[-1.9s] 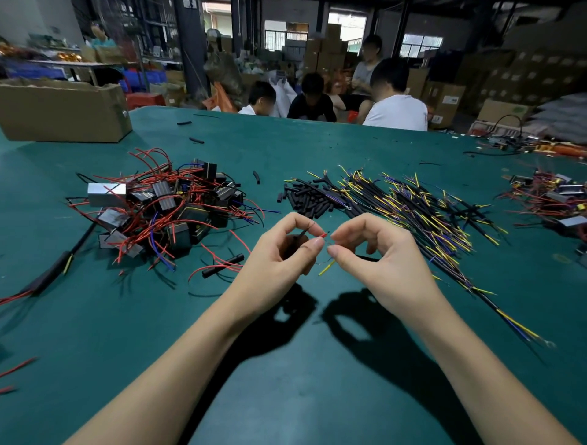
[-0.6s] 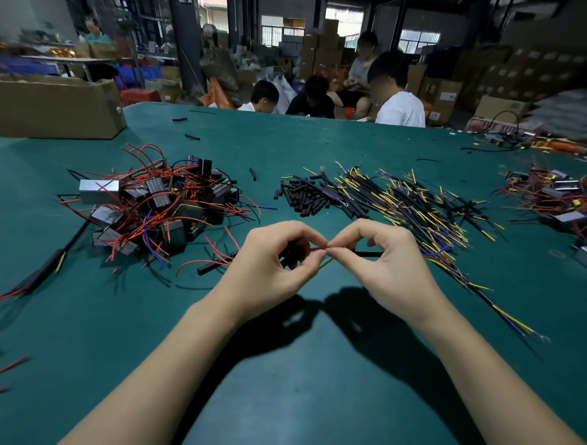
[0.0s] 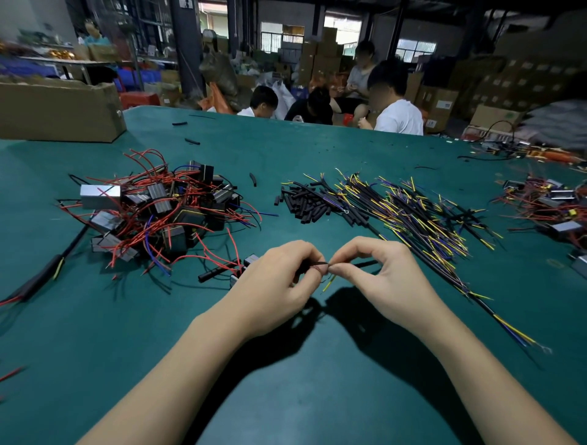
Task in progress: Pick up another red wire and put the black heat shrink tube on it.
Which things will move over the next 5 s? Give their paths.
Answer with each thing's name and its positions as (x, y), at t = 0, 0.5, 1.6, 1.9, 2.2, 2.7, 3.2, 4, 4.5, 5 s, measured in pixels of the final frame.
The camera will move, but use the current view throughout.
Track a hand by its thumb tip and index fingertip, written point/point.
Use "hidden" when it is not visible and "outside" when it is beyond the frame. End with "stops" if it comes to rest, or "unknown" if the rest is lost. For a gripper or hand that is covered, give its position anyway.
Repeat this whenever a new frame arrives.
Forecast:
black cable with yellow and purple wires: (367, 264) (371, 280) (367, 265) (363, 268) (367, 271) (359, 267) (364, 283) (357, 266) (361, 285) (356, 283)
left hand: (327, 266)/(325, 272) (337, 278)/(325, 271) (321, 264)/(322, 255) (323, 263)/(322, 262) (326, 264)/(323, 268) (323, 269)/(320, 274) (322, 268)/(322, 268) (317, 253)/(321, 265) (326, 258)/(321, 259) (323, 268)/(320, 266)
right hand: (327, 266)/(330, 269) (332, 276)/(334, 277) (332, 258)/(333, 262) (325, 263)/(326, 266) (327, 266)/(327, 269) (326, 264)/(327, 269) (327, 268)/(326, 273) (324, 252)/(323, 258) (328, 260)/(326, 269) (326, 262)/(324, 270)

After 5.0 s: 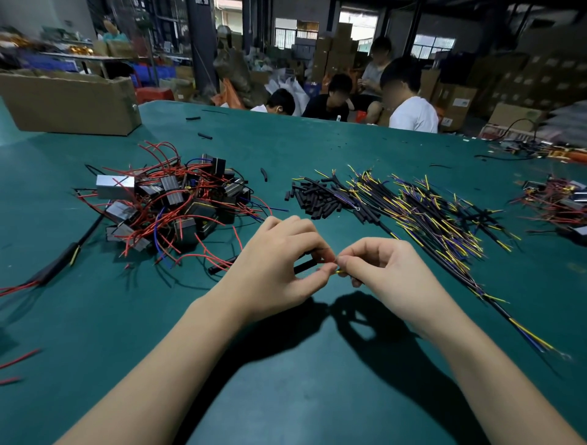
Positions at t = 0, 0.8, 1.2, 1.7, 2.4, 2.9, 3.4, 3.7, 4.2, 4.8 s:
metal module with red and black wires: (305, 265) (306, 266) (297, 259) (298, 259) (297, 257) (262, 286) (261, 287) (277, 279) (298, 276) (302, 273)
black cable with yellow and purple wires: (367, 280) (370, 271) (373, 267) (381, 294) (375, 263) (378, 265) (376, 260) (375, 263) (380, 266) (410, 281)
left hand: (333, 264)/(330, 262) (331, 258)/(327, 268) (330, 253)/(328, 260) (333, 259)/(335, 252) (329, 256)/(329, 262) (314, 246)/(321, 246) (312, 234)/(326, 238) (322, 245)/(336, 241) (329, 255)/(346, 242) (328, 249)/(328, 254)
right hand: (336, 258)/(334, 266) (340, 260)/(342, 267) (337, 257)/(337, 263) (340, 255)/(337, 264) (338, 251)/(333, 254) (337, 253)/(335, 254) (334, 248)/(330, 254) (330, 251)/(327, 254) (332, 251)/(330, 256) (332, 256)/(332, 263)

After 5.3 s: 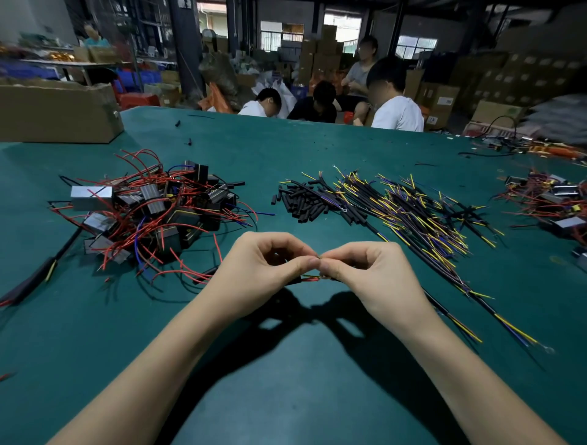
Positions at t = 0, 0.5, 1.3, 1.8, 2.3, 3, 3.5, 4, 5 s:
metal module with red and black wires: (292, 281) (290, 281) (285, 271) (288, 273) (287, 271) (286, 273) (290, 273) stops
black cable with yellow and purple wires: (404, 284) (410, 281) (410, 284) (416, 285) (411, 291) (420, 282) (421, 281) (410, 290) (413, 302)
left hand: (319, 259)/(319, 262) (310, 256)/(307, 266) (313, 258)/(312, 267) (317, 272)/(312, 269) (316, 263)/(313, 267) (311, 267)/(312, 266) (317, 265)/(313, 275) (319, 270)/(315, 263) (319, 277)/(315, 280)
right hand: (315, 262)/(313, 265) (315, 262)/(317, 269) (319, 261)/(323, 269) stops

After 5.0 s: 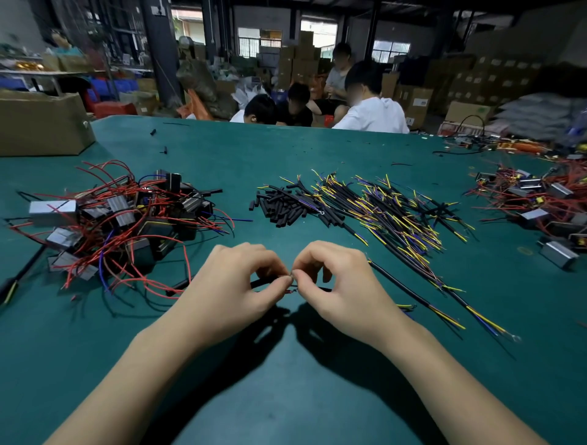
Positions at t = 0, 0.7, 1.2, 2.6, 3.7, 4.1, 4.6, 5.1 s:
black cable with yellow and purple wires: (385, 301) (353, 307) (358, 299) (355, 290) (379, 277) (365, 273) (353, 285) (349, 275)
left hand: (293, 281)/(290, 284) (298, 274)/(287, 280) (297, 270)/(288, 279) (288, 266)/(286, 275) (272, 259)/(283, 261) (271, 256)/(283, 258) (271, 268)/(278, 270) (279, 265)/(289, 258)
right hand: (294, 271)/(296, 278) (295, 272)/(298, 281) (294, 269)/(297, 277) (295, 266)/(295, 274) (304, 260)/(302, 267) (305, 266)/(302, 269) (301, 277)/(304, 284) (301, 272)/(308, 267)

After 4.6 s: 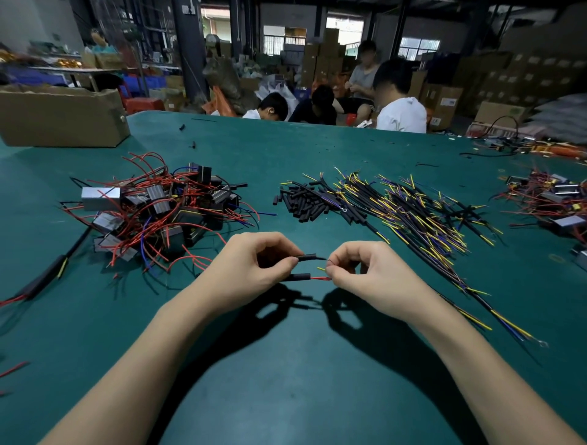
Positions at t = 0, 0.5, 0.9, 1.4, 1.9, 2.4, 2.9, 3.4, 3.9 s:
metal module with red and black wires: (288, 277) (285, 272) (286, 269) (289, 275) (288, 270) (286, 271) (282, 273) (276, 268) (264, 282)
black cable with yellow and purple wires: (376, 280) (372, 270) (371, 268) (374, 266) (376, 272) (372, 270) (369, 265) (363, 251) (368, 256)
left hand: (296, 260)/(303, 261) (304, 257)/(314, 251) (307, 258)/(315, 250) (306, 258)/(316, 253) (303, 261)/(317, 253) (298, 256)/(314, 251) (310, 253)/(316, 249) (309, 246)/(309, 250) (310, 241)/(289, 225)
right hand: (324, 269)/(327, 276) (324, 265)/(331, 261) (331, 254)/(333, 259) (331, 254)/(333, 260) (332, 269)/(334, 271) (329, 262)/(331, 262) (329, 263)/(339, 261) (336, 255)/(338, 255) (338, 256)/(338, 259)

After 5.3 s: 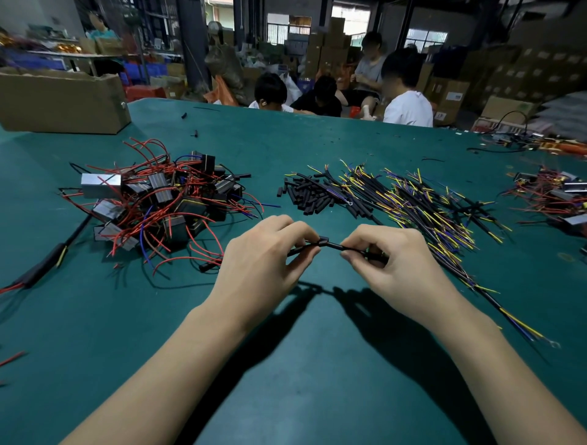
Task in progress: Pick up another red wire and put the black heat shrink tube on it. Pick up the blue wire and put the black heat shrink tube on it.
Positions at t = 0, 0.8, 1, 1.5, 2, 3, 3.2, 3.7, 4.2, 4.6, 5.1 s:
metal module with red and black wires: (290, 259) (262, 272) (222, 272) outside outside outside stops
black cable with yellow and purple wires: (374, 256) (383, 222) (319, 202) (95, 137) (56, 224) (67, 230) stops
metal module with red and blue wires: hidden hidden hidden hidden hidden hidden (198, 163) (291, 167) (220, 258) (224, 197) (235, 248)
left hand: (318, 245)/(315, 242) (297, 282)/(261, 203) (258, 277)/(232, 235) outside (10, 291)/outside (226, 216)/(227, 219) (228, 216)/(227, 215) (225, 212)/(226, 189) (207, 203)/(213, 194) (203, 201)/(199, 185) (180, 187)/(203, 184)
right hand: (342, 253)/(346, 255) (341, 214)/(336, 206) (304, 184)/(301, 173) (106, 132)/(102, 131) (56, 201)/(62, 214) (201, 148)/(215, 160) (199, 155)/(217, 165) (288, 165)/(282, 166) (198, 158)/(204, 182) (235, 91)/(235, 119) (304, 183)/(297, 185)

